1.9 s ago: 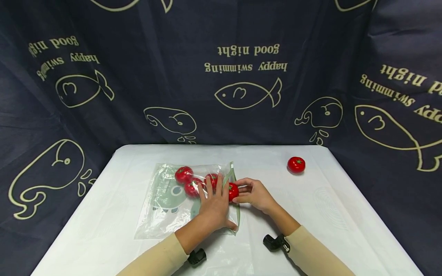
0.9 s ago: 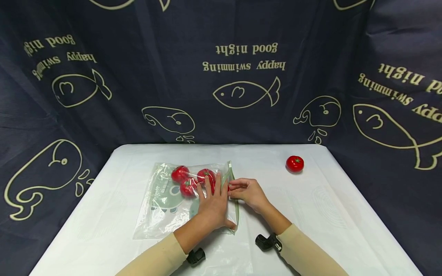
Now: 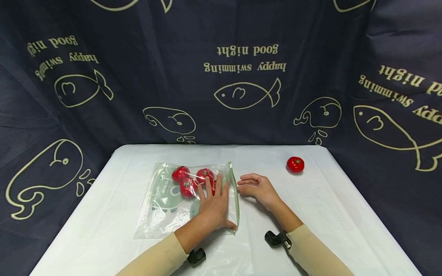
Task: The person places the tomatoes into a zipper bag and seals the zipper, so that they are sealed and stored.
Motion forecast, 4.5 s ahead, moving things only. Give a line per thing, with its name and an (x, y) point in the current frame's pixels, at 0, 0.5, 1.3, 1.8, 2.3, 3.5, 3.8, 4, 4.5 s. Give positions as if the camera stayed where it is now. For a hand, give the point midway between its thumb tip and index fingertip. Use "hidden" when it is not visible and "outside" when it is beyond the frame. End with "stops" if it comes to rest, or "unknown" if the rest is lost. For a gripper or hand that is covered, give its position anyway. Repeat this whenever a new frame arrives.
right hand: (241, 185) (258, 178) (283, 167) (300, 158) (302, 158) (297, 162) stops

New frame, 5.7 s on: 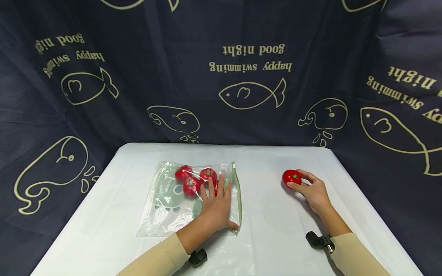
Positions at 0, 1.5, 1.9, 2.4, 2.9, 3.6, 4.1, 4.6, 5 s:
red tomato: (291, 179) (272, 191) (267, 193) (256, 194) (250, 194) (241, 195) (239, 193) (234, 192) (230, 191)
right hand: (294, 177) (275, 192) (269, 193) (259, 195) (252, 194) (244, 195) (243, 195) (236, 194) (234, 194)

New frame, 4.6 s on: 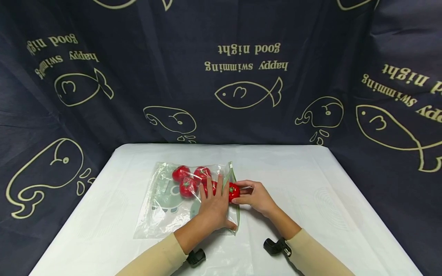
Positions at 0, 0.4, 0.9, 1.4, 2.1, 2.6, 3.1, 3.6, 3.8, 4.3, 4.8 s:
red tomato: (231, 192) (228, 191) (225, 190) (218, 188) stops
right hand: (234, 194) (232, 194) (232, 193) (233, 191) (235, 190) (239, 191) (241, 197) (242, 205) (242, 208) (242, 210) (239, 196)

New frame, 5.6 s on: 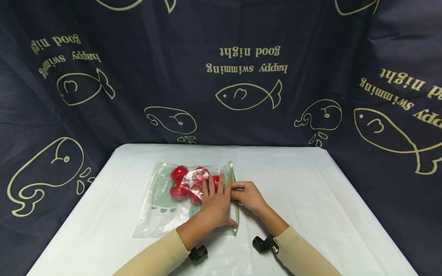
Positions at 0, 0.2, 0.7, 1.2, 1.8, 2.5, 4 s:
clear zipper bag with green print: (186, 199) hidden hidden hidden (186, 200) (188, 200) (198, 200)
red tomato: (217, 183) (217, 183) (218, 184) (218, 184) (218, 184) (218, 184) (228, 186)
right hand: (227, 193) (228, 193) (239, 194) (243, 204) (239, 226) (235, 229) (246, 224)

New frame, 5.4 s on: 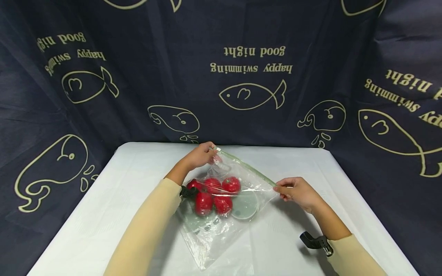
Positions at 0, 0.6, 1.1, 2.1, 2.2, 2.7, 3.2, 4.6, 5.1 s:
clear zipper bag with green print: (221, 201) (228, 195) (228, 188) (224, 183) stops
red tomato: (223, 203) (233, 200) (237, 197) (238, 203) stops
red tomato: (204, 202) (214, 203) (219, 202) stops
left hand: (217, 152) (210, 150) (207, 150) (195, 145) stops
right hand: (275, 190) (274, 165) (265, 148) (255, 139) (255, 139) (255, 138) (240, 132) (197, 142) (201, 142)

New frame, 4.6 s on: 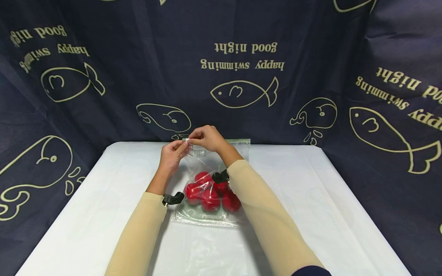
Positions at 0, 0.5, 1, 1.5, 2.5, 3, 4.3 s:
right hand: (189, 141) (193, 142) (202, 142) (209, 142) (226, 143) (234, 143) (248, 141)

